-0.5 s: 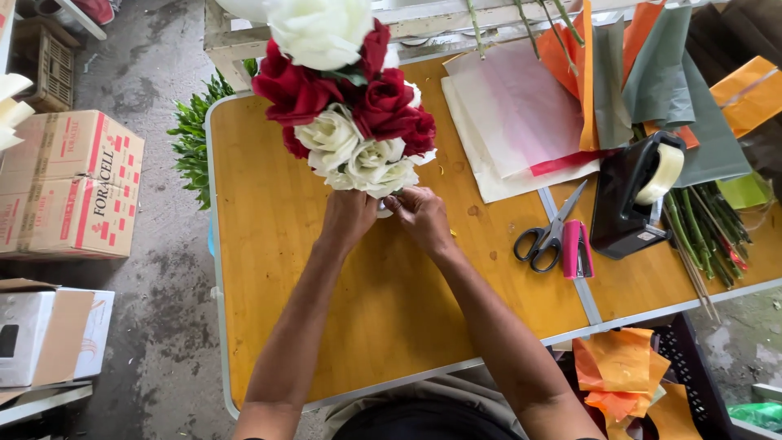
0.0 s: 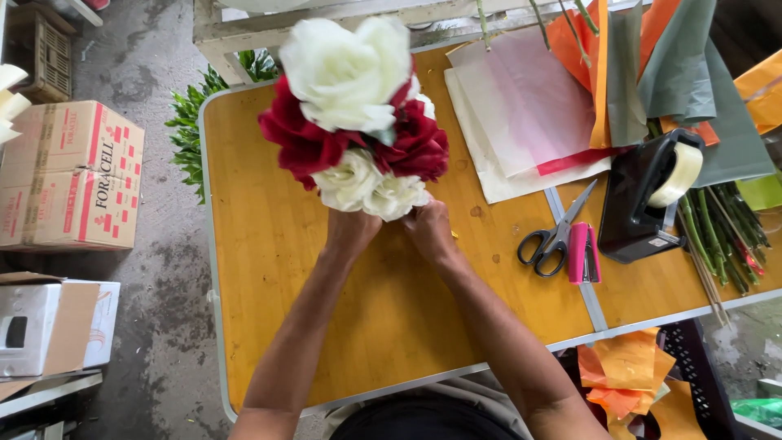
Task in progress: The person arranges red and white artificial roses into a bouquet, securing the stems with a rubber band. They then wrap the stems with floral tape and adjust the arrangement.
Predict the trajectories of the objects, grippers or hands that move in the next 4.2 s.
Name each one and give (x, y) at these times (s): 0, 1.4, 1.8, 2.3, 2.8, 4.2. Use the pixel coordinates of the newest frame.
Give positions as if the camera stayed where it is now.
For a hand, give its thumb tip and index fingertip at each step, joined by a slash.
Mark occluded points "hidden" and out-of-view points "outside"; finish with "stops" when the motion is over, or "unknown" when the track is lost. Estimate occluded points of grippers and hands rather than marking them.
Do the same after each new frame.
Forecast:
red and white artificial rose bouquet: (356, 132) (409, 155) (381, 106) (369, 105) (363, 121) (356, 119)
left hand: (392, 204)/(387, 195) (369, 218)/(374, 214) (386, 207)/(386, 200) (381, 202)/(381, 186) (381, 203)/(380, 198) (383, 210)/(378, 198)
right hand: (395, 212)/(397, 202) (388, 211)/(392, 206) (390, 209)/(390, 196) (387, 204)/(390, 195) (383, 208)/(390, 203) (380, 208)/(395, 207)

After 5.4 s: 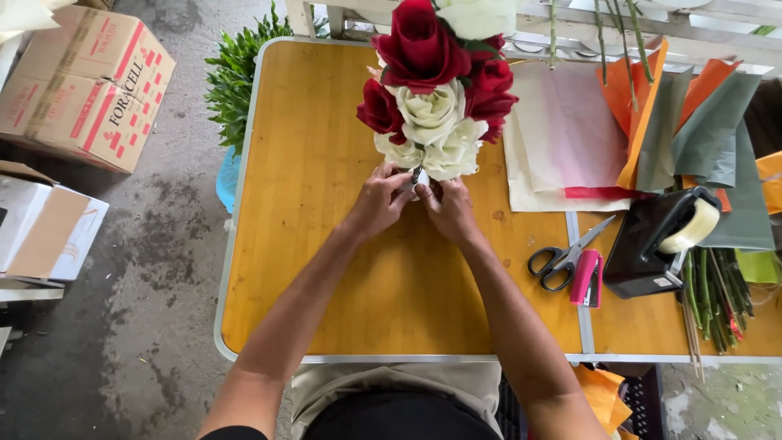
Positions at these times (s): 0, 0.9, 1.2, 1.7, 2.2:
red and white artificial rose bouquet: (436, 95) (432, 103) (429, 68) (410, 27) (437, 21)
left hand: (416, 192)/(417, 179) (422, 188)/(414, 183) (422, 173)/(418, 160) (432, 160)/(427, 149) (448, 156)/(442, 146)
right hand: (410, 183)/(428, 198) (414, 189)/(428, 192) (420, 184)/(426, 175) (417, 203)/(452, 157) (424, 195)/(459, 161)

